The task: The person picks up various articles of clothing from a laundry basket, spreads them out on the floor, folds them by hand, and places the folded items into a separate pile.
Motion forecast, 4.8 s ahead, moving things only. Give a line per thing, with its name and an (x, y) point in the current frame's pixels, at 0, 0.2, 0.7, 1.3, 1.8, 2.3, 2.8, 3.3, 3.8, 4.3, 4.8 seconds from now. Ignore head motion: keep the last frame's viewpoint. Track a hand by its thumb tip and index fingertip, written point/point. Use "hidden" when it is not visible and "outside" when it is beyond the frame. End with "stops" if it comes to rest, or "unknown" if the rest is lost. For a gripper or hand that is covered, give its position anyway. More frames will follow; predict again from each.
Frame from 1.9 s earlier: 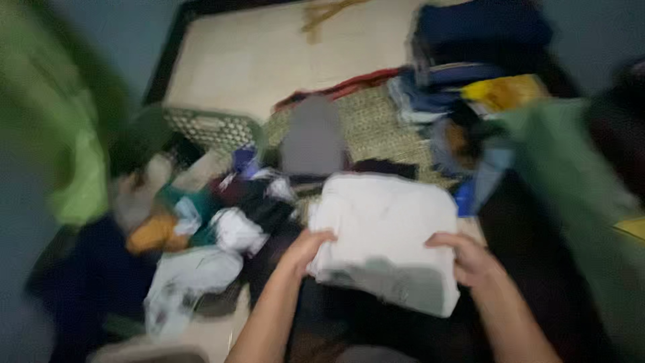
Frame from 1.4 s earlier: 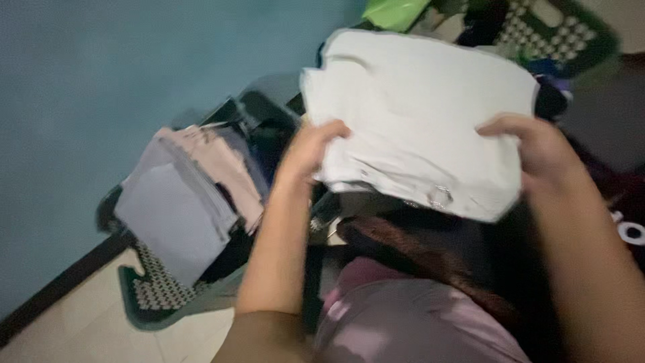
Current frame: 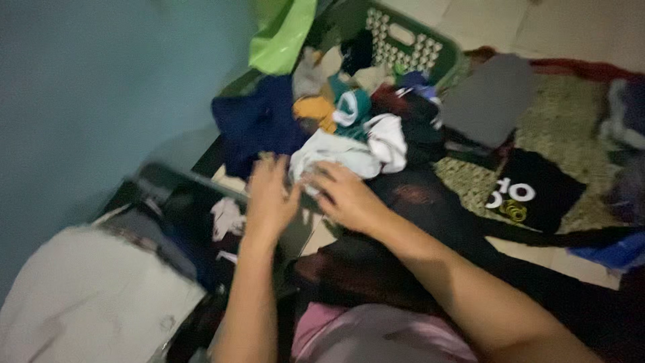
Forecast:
light gray shorts with green print: (333, 156) (343, 163) (425, 150) (611, 292) (567, 285) (581, 269) (593, 294) (599, 280) (573, 323) (588, 259) (588, 270)
left hand: (298, 185)/(280, 156) (353, 169)/(340, 144) (434, 133)/(447, 128) (585, 278)/outside (579, 271)/(592, 251) (570, 263)/(566, 250) (576, 248)/(558, 234) (552, 239)/(549, 223) (536, 281)/(571, 314) (626, 245)/outside (620, 259)/outside
right hand: (317, 202)/(305, 177) (368, 177)/(370, 145) (435, 190)/(448, 149) (618, 286)/(600, 225) outside outside outside outside outside outside outside

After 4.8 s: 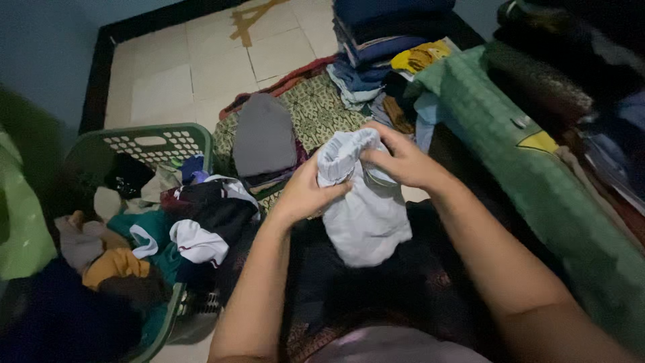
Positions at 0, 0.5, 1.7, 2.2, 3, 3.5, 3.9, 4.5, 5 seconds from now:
light gray shorts with green print: (363, 197) (287, 97) (262, 122) stops
brown, orange and gray striped shirt: (115, 265) (115, 265) (115, 265) (115, 265) (134, 259) (212, 230) (305, 198) (400, 169) (401, 150)
black and white garment with red stripe: (214, 217) (214, 217) (219, 202) (206, 194) (216, 196) stops
left hand: (351, 188)/(344, 145) (268, 97)/(272, 84) (199, 226)/(194, 215) (184, 237)/(164, 233) (97, 245)/(98, 248) (201, 206)/(206, 195) (262, 159)/(259, 154) (383, 162)/(370, 135) (378, 197)/(366, 155)
right hand: (362, 158)/(354, 140) (315, 81)/(310, 56) (229, 203)/(228, 171) (197, 177)/(203, 158) (193, 217)/(183, 200) (213, 232)/(184, 186) (354, 157)/(329, 141) (385, 115)/(372, 101) (419, 96)/(401, 76)

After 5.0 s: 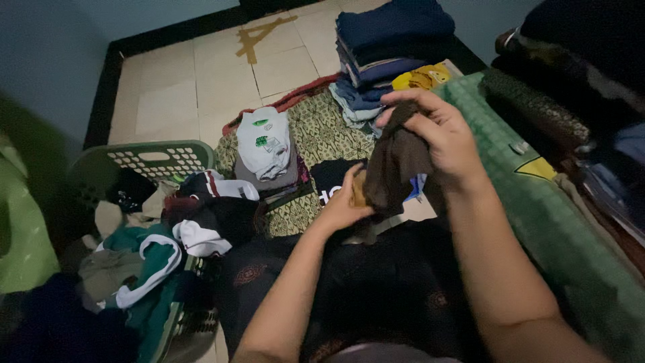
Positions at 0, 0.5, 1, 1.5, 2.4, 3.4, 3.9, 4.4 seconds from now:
brown, orange and gray striped shirt: (393, 166) (355, 196) (326, 207) (356, 199) (359, 193) (321, 174) (336, 172) (354, 202)
left hand: (372, 211)/(361, 170) (310, 188)/(319, 168) (301, 180)/(305, 149) (338, 200)/(325, 183) (352, 145)/(353, 140) (356, 107)/(332, 104) (325, 118)/(321, 115) (354, 146)/(354, 159)
right hand: (407, 116)/(391, 98) (416, 155)/(437, 114) (366, 203)/(356, 182) (358, 175)/(349, 162) (351, 117)/(360, 117) (349, 166)/(361, 149) (399, 124)/(398, 121) (383, 116)/(362, 155)

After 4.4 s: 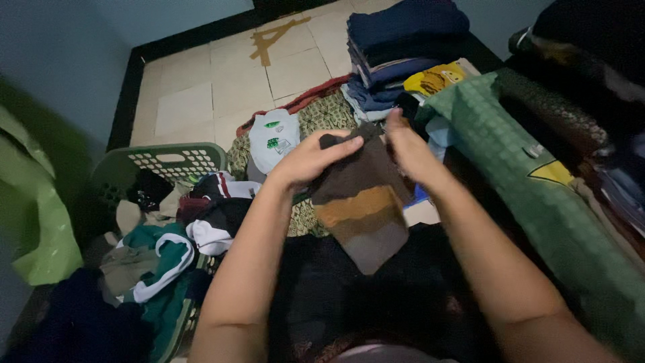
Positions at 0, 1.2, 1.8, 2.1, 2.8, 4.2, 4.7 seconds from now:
brown, orange and gray striped shirt: (361, 202) (276, 290) (294, 278) (296, 272) (351, 152) (351, 175) (351, 175)
navy blue hoodie: (81, 321) (81, 321) (81, 321) (81, 321) hidden (40, 321) (293, 169)
left hand: (358, 146)/(359, 159) outside/(226, 342) (267, 287)/(255, 283) (270, 269)/(252, 279) (333, 176)/(319, 170) (197, 259)/(199, 257) (290, 224)/(282, 201)
right hand: (389, 115)/(368, 154) (288, 356)/(299, 352) (321, 269)/(332, 258) (322, 272)/(320, 284) (374, 152)/(380, 133) (205, 274)/(174, 231) (348, 115)/(346, 89)

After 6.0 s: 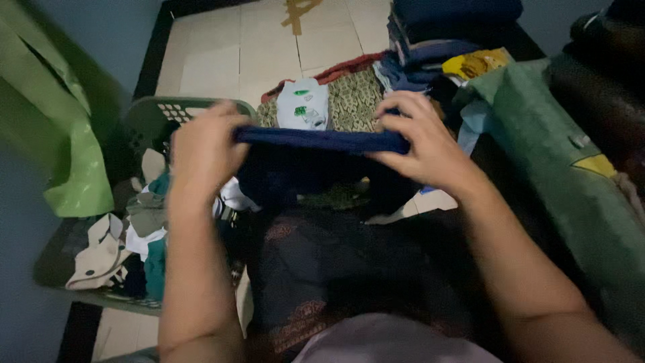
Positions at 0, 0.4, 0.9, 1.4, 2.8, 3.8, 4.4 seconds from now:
navy blue hoodie: (322, 166) (318, 259) (327, 246) (298, 244) (359, 115) (389, 175) (282, 213)
left hand: (243, 148)/(253, 127) (217, 318)/(218, 310) (282, 222)/(281, 205) (345, 250)/(342, 249) (347, 69)/(304, 34) (282, 123)/(240, 66) (134, 163)/(160, 148)
right hand: (373, 158)/(380, 139) (420, 301)/(390, 270) (361, 215)/(365, 198) (358, 277)/(368, 246) (376, 224)/(385, 204) (550, 164)/(543, 161) (498, 249)/(478, 240)

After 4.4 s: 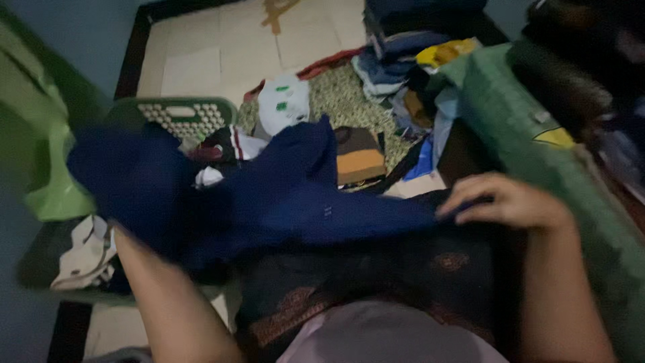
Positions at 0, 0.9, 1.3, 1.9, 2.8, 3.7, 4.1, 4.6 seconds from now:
navy blue hoodie: (257, 197) (239, 269) (236, 267) (294, 222) (295, 252) (283, 253) (268, 260) (307, 228)
left hand: (115, 162)/(140, 148) (142, 314)/(174, 305) (159, 316)/(166, 298) (307, 234)/(312, 229) (303, 306)/(266, 259) (262, 310)/(230, 304) (232, 293)/(198, 257) (289, 224)/(259, 202)
right hand: (461, 221)/(443, 214) (292, 256)/(298, 208) (283, 273)/(256, 237) (277, 273)/(298, 268) (338, 243)/(341, 258) (313, 336)/(270, 283) (305, 326)/(273, 289) (343, 225)/(317, 228)

